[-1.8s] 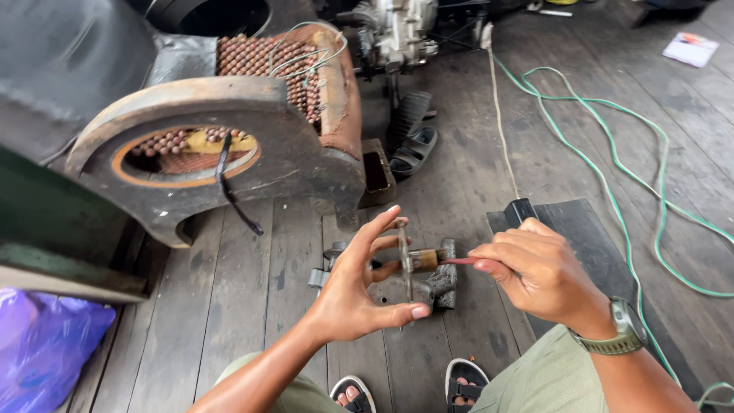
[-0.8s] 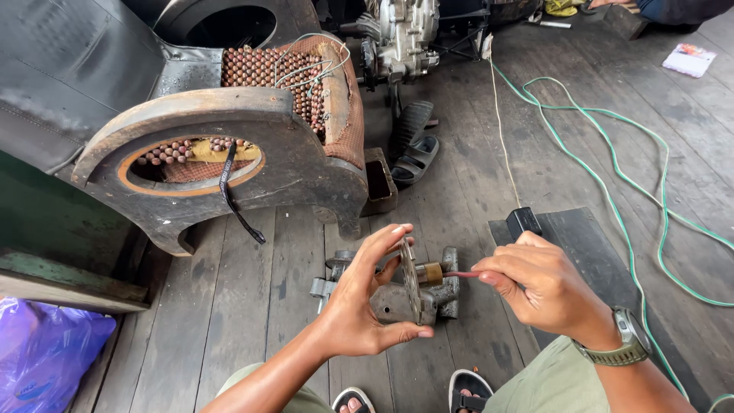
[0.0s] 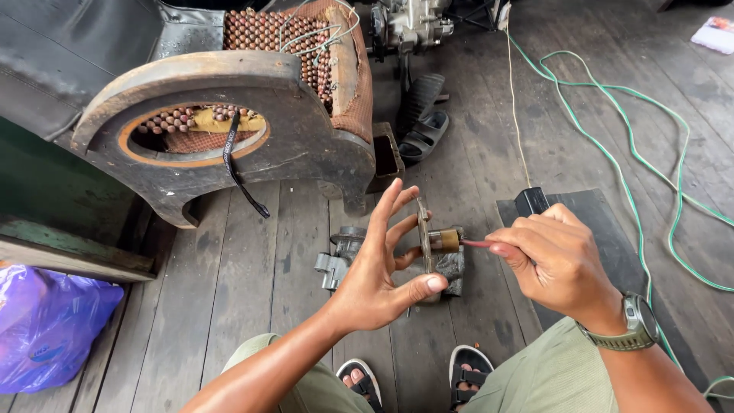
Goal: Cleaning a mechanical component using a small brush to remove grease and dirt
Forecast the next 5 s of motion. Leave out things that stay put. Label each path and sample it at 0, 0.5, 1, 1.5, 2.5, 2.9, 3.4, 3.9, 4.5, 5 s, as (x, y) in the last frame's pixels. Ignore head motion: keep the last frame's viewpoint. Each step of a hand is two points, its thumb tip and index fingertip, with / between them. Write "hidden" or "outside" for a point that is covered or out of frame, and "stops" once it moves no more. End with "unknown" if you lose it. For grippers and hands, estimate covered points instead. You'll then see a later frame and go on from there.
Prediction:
metal gear disc with brass hub: (429, 241) (429, 244) (432, 251) (431, 253) (420, 246) (425, 252) (431, 259) (408, 246) (418, 254) (426, 262)
small red-handled brush: (477, 243) (477, 247) (479, 255) (480, 255) (492, 247) (489, 253) (471, 259) (503, 235) (483, 252) (470, 258)
left hand: (441, 286)/(399, 184) (442, 302)/(411, 197) (442, 304)/(417, 207) (439, 306)/(417, 207) (429, 299)/(405, 204) (434, 304)/(409, 201) (440, 313)/(411, 204) (419, 295)/(391, 199) (424, 285)/(409, 201) (433, 303)/(422, 212)
right hand: (492, 240)/(494, 244) (489, 250)/(490, 251) (488, 267)/(483, 258) (489, 262)/(490, 246) (508, 257)/(495, 241) (491, 261)/(487, 251) (479, 266)/(472, 256) (513, 242)/(508, 230) (495, 257)/(487, 248) (486, 262)/(475, 253)

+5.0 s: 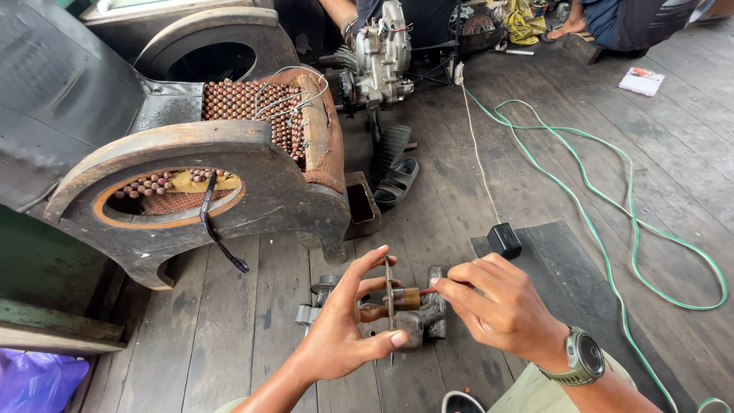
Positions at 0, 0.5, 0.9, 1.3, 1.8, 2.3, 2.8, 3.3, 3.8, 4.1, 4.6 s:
metal gear disc with brass hub: (393, 298) (368, 282) (384, 291) (391, 294) (399, 297) (370, 282) (398, 296) (390, 291) (385, 284) (387, 288) (392, 289)
small red-handled brush: (432, 290) (466, 261) (445, 280) (431, 287) (435, 286) (471, 260) (441, 288) (453, 276) (454, 273) (453, 274) (435, 282)
left hand: (403, 337)/(386, 252) (380, 321)/(360, 239) (393, 326)/(381, 250) (398, 313)/(387, 250) (404, 353)/(392, 253) (379, 328)/(361, 237) (405, 347)/(391, 256) (400, 345)/(382, 251) (392, 326)/(380, 246) (392, 330)/(383, 247) (405, 337)/(383, 248)
right hand: (447, 293)/(436, 286) (482, 263)/(480, 258) (465, 281)/(457, 277) (449, 287)/(440, 283) (453, 285)/(444, 282) (488, 264)/(483, 257) (462, 285)/(454, 284) (473, 273)/(468, 271) (472, 275)/(463, 265) (461, 278)/(456, 267) (449, 286)/(437, 275)

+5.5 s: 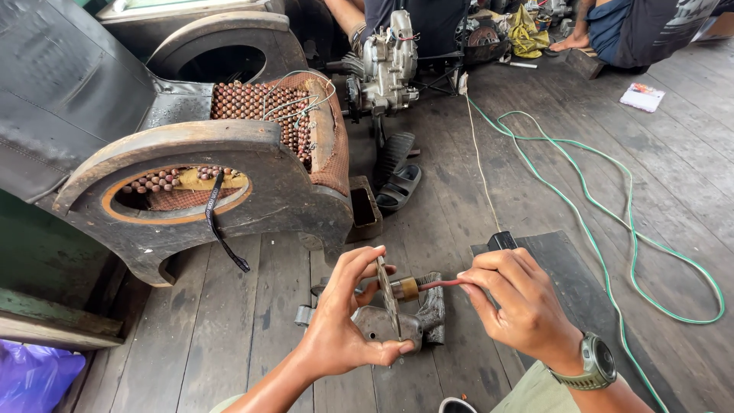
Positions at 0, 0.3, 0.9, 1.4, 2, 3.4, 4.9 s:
small red-handled brush: (456, 281) (443, 291) (445, 295) (463, 290) (465, 286) (475, 270) (464, 272)
left hand: (404, 349)/(385, 252) (409, 350)/(392, 256) (415, 355)/(398, 259) (412, 355)/(393, 257) (406, 352)/(392, 257) (408, 341)/(388, 245) (389, 318)/(381, 249)
right hand: (465, 285)/(464, 277) (457, 291)/(453, 287) (454, 299)/(450, 289) (473, 298)/(470, 287) (475, 293)/(474, 286) (488, 277)/(489, 272) (475, 277)/(476, 273)

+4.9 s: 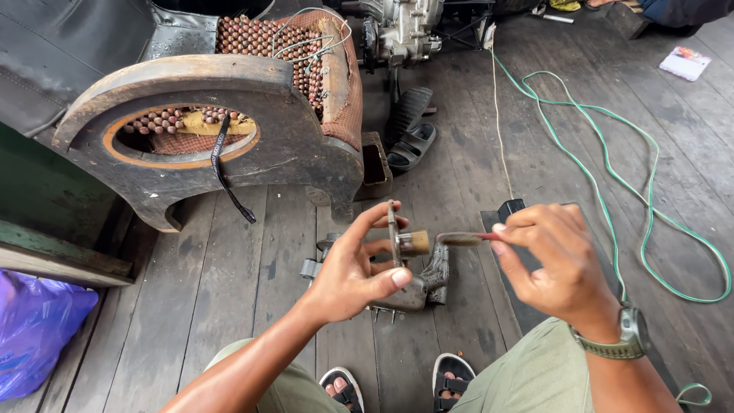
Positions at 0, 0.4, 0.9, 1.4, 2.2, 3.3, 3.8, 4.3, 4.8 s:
metal gear disc with brass hub: (399, 243) (423, 252) (422, 253) (396, 240) (408, 243) (419, 251) (402, 246) (414, 259) (393, 246)
small red-handled brush: (486, 236) (463, 248) (465, 247) (481, 235) (479, 238) (462, 247) (480, 241) (454, 256) (484, 245)
left hand: (404, 279)/(398, 207) (431, 288)/(421, 215) (434, 302)/(417, 211) (395, 268)/(395, 207) (409, 269)/(404, 207) (428, 285)/(416, 216) (404, 288)/(397, 207) (420, 305)/(412, 218) (398, 296)/(390, 206)
right hand: (498, 242)/(500, 238) (467, 246)/(469, 250) (474, 245)/(479, 252) (496, 234)/(501, 238) (496, 233)/(502, 248) (473, 243)/(481, 255) (495, 247)/(495, 244) (462, 263)/(459, 254) (494, 253)/(490, 245)

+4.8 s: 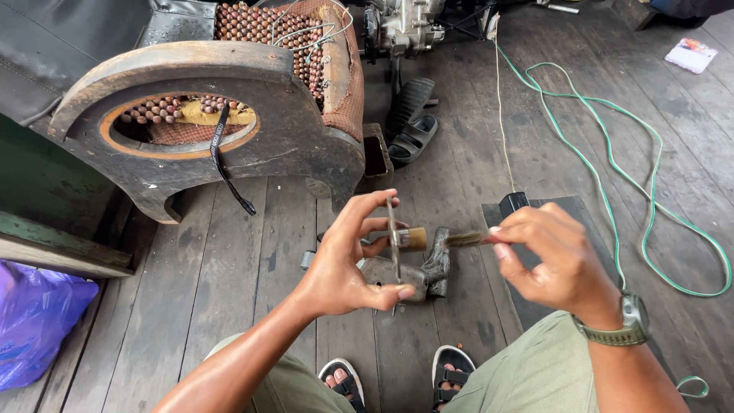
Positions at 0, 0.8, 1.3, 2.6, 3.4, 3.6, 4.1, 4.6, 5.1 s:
metal gear disc with brass hub: (398, 240) (417, 259) (399, 242) (414, 253) (421, 247) (423, 244) (422, 244) (423, 249) (409, 247)
small red-handled brush: (490, 240) (457, 257) (505, 224) (505, 230) (471, 242) (472, 240) (468, 242) (465, 247) (490, 237)
left hand: (402, 290)/(395, 199) (430, 309)/(416, 210) (406, 294)/(397, 196) (414, 301)/(416, 221) (422, 288)/(429, 213) (439, 299)/(426, 210) (440, 298)/(414, 195) (440, 300)/(418, 198) (421, 302)/(404, 201)
right hand: (500, 248)/(497, 239) (468, 256)/(459, 254) (520, 231)/(517, 224) (521, 236)/(516, 231) (488, 241)/(482, 238) (483, 237)/(479, 237) (480, 239)/(475, 241) (475, 245)/(473, 245) (506, 238)/(505, 235)

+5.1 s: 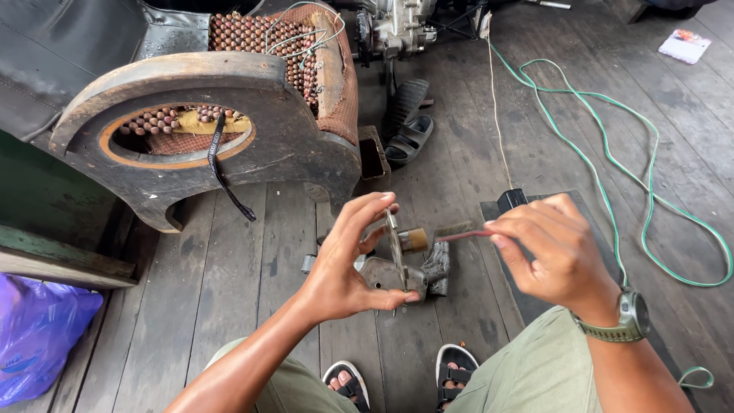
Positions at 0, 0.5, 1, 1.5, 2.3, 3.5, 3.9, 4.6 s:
metal gear disc with brass hub: (399, 245) (412, 254) (421, 248) (414, 242) (407, 254) (415, 240) (411, 243) (412, 249)
small red-handled brush: (479, 233) (457, 248) (454, 246) (452, 243) (469, 246) (458, 240) (453, 242) (453, 249)
left hand: (413, 300)/(393, 201) (423, 301)/(413, 209) (428, 298)/(416, 201) (432, 290)/(401, 195) (425, 306)/(400, 209) (430, 286)/(405, 206) (431, 298)/(402, 195) (425, 302)/(407, 206)
right hand: (495, 234)/(494, 230) (472, 243)/(465, 244) (462, 243)/(459, 243) (460, 243)/(461, 240) (482, 240)/(478, 242) (466, 240)/(463, 235) (463, 243)/(459, 238) (469, 243)/(467, 251)

